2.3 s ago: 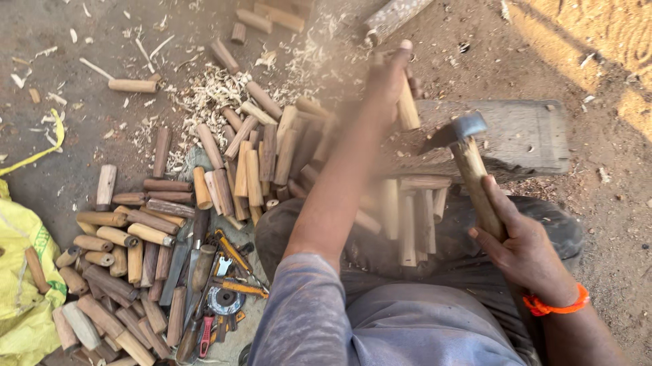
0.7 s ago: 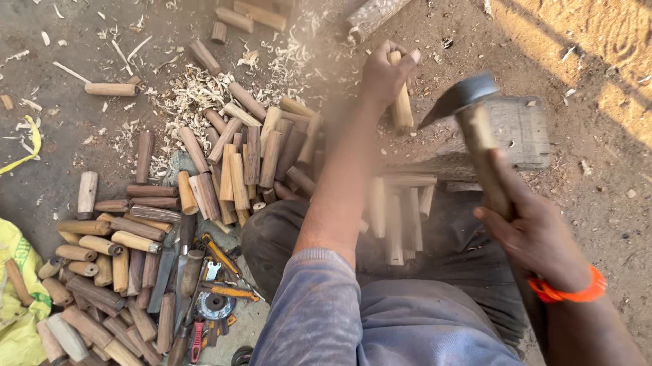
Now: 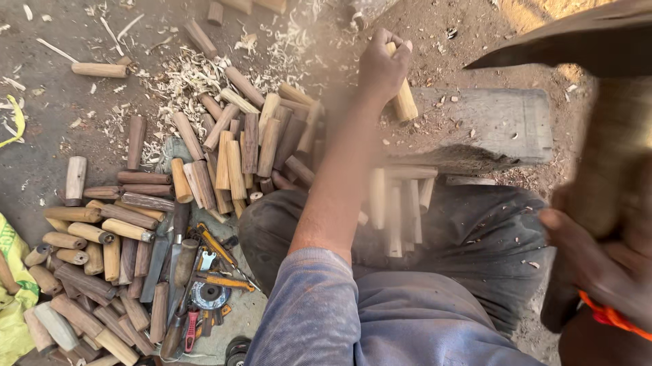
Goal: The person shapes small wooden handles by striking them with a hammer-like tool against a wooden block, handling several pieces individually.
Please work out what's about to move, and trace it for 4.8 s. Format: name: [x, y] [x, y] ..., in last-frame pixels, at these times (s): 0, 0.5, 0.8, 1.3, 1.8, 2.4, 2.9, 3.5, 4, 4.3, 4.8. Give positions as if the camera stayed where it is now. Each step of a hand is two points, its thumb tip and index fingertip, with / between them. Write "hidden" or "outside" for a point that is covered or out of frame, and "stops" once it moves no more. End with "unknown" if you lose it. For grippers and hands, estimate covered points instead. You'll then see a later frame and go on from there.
hammer-like adze with wooden handle: [609, 153] [472, 157] [608, 147] [571, 147] [576, 150] [581, 156] [584, 159] [453, 154] [545, 157] [467, 158] [456, 161]
left hand: [405, 49]/[400, 49] [416, 45]/[408, 52] [410, 47]/[400, 52] [401, 53]/[397, 52] [414, 49]/[397, 51] [412, 41]/[389, 54] [407, 51]/[387, 55] [410, 43]/[390, 47] [417, 41]/[400, 35] [418, 41]/[400, 33] [419, 49]/[402, 37]
right hand: [533, 214]/[603, 147] [466, 202]/[485, 141] [525, 215]/[574, 154] [518, 213]/[572, 145] [523, 215]/[585, 150] [523, 212]/[595, 147] [523, 217]/[562, 157] [463, 206]/[480, 145] [508, 222]/[539, 168] [481, 210]/[503, 152] [465, 216]/[473, 163]

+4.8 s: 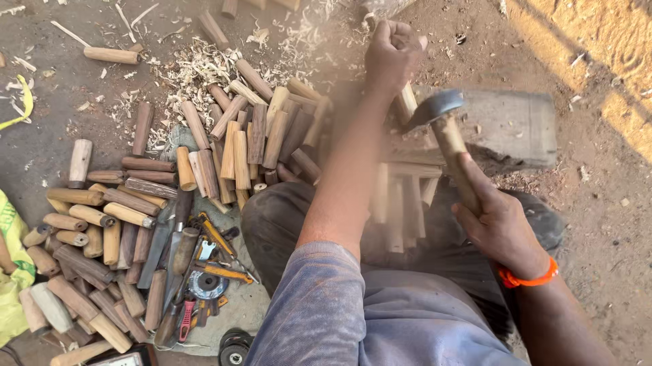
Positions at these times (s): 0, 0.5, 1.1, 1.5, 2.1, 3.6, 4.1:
hammer-like adze with wooden handle: [456, 161] [622, 166] [567, 164] [558, 166] [537, 155] [525, 162] [485, 161]
left hand: [423, 49]/[407, 37] [426, 44]/[406, 38] [423, 44]/[408, 38] [422, 44]/[406, 35] [425, 33]/[405, 34] [414, 37]/[397, 40] [405, 39]/[395, 39]
right hand: [463, 216]/[474, 163] [528, 224]/[581, 162] [503, 218]/[544, 165] [504, 221]/[559, 156] [504, 220]/[535, 161] [488, 213]/[518, 151] [472, 208]/[497, 148]

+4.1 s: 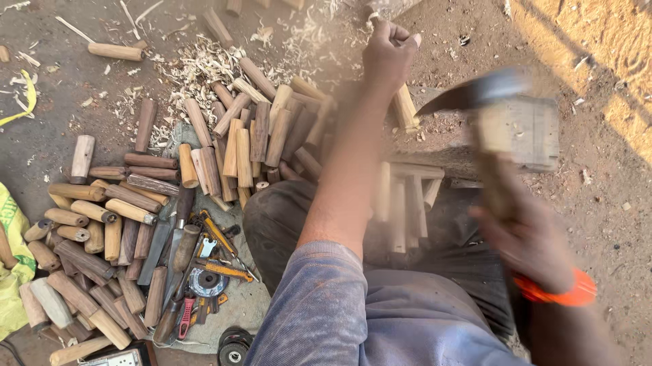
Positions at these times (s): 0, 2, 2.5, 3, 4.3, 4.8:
hammer-like adze with wooden handle: [497, 163] [475, 131] hidden hidden [469, 130] [477, 130]
pale yellow wooden handle: [402, 98] [382, 139] hidden hidden hidden hidden
dark brown wooden handle: hidden hidden hidden hidden [437, 203] [416, 149]
left hand: [417, 39]/[407, 39] [391, 122]/[383, 103] [135, 211]/[121, 211] [129, 194]/[122, 185] [427, 216]/[448, 204] [422, 163]/[423, 125]
right hand: [483, 210]/[510, 151] [487, 186]/[491, 129] unknown

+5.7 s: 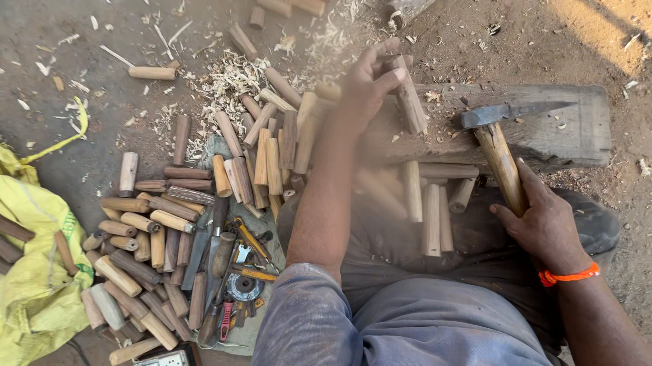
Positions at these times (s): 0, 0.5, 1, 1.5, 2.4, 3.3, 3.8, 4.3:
hammer-like adze with wooden handle: [499, 160] [506, 165] [529, 175] [523, 178] [522, 174] [523, 168] [486, 173] [476, 164]
left hand: [401, 74]/[396, 45] [410, 71]/[413, 74] [421, 83]/[424, 94] [424, 85]/[425, 98] [421, 81]/[422, 94] [418, 89]/[417, 100] [421, 88]/[423, 99] [424, 80]/[427, 87]
right hand: [491, 209]/[520, 158] [504, 214]/[531, 146] [503, 217]/[533, 151] [496, 215]/[528, 148] [514, 222]/[549, 155] [499, 209]/[527, 138] [479, 210]/[490, 143] [472, 200]/[484, 137]

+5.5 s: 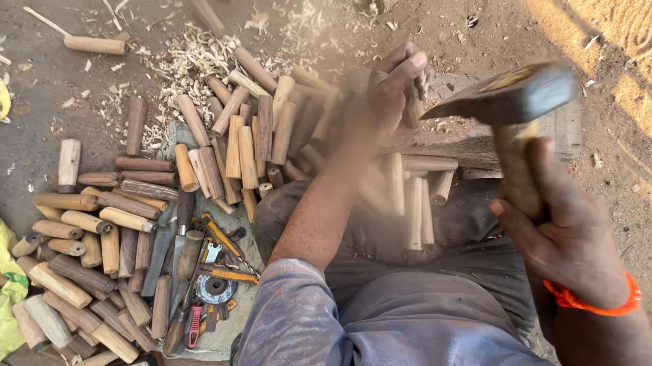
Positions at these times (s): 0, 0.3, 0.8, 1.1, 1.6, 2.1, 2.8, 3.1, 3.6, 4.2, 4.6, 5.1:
hammer-like adze with wooden handle: [522, 163] [517, 158] [533, 166] [504, 165] [514, 170] [526, 172] [549, 174] [494, 165] [514, 158] [527, 173] [520, 179] [489, 168]
dark brown wooden handle: [413, 96] [415, 94] [419, 100] [418, 102] [412, 102] [415, 105] [406, 101] [407, 100] [404, 96] [402, 107] [403, 106] [404, 99]
left hand: [423, 61]/[419, 76] [418, 58]/[422, 79] [428, 69]/[423, 81] [424, 57]/[423, 83] [420, 57]/[420, 78] [428, 63]/[432, 79] [403, 45]/[411, 80] [403, 40]/[411, 79] [402, 38]/[408, 76] [411, 42]/[411, 85] [410, 38]/[414, 81] [408, 31]/[413, 77]
right hand: [497, 205]/[533, 138] [497, 197]/[525, 127] [506, 213]/[542, 144] [489, 201]/[513, 133] [499, 214]/[523, 147] [500, 208]/[532, 136] [517, 211]/[545, 142] [486, 203]/[499, 140] [495, 196]/[518, 127] [505, 215]/[532, 155] [496, 208]/[525, 142] [489, 204]/[503, 141]

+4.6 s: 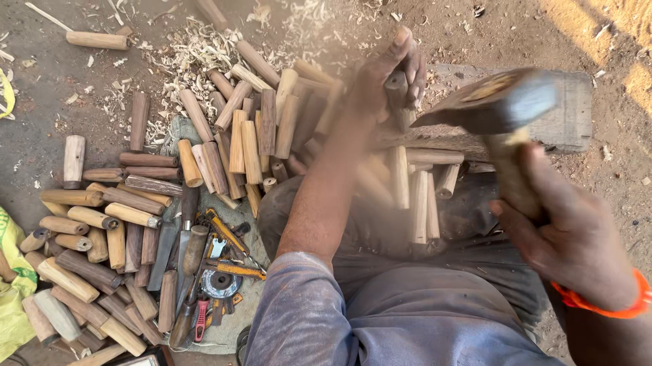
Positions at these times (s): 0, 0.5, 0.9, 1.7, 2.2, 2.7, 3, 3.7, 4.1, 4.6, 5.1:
hammer-like adze with wooden handle: [515, 171] [485, 161] [499, 165] [513, 149] [527, 154] [539, 156] [491, 151] [510, 161] [549, 159] [528, 152] [510, 152]
dark brown wooden handle: [398, 101] [399, 94] [412, 93] [417, 86] [417, 85] [420, 88] [420, 85] [417, 91] [414, 98] stops
left hand: [403, 32]/[409, 76] [401, 25]/[408, 72] [409, 39]/[415, 57] [430, 50]/[429, 52] [433, 47]/[436, 49] [429, 38]/[435, 49] [442, 47]/[439, 54] [415, 30]/[425, 65] [428, 45]/[432, 74] [432, 42]/[431, 73] [425, 43]/[427, 74]
right hand: [492, 201]/[519, 134] [485, 197]/[499, 133] [490, 199]/[514, 135] [500, 190]/[522, 123] [502, 192]/[534, 118] [513, 193]/[550, 122] [479, 186]/[498, 118] [495, 193]/[522, 133] [518, 199]/[567, 122] [511, 195]/[524, 133] [491, 190]/[526, 112]

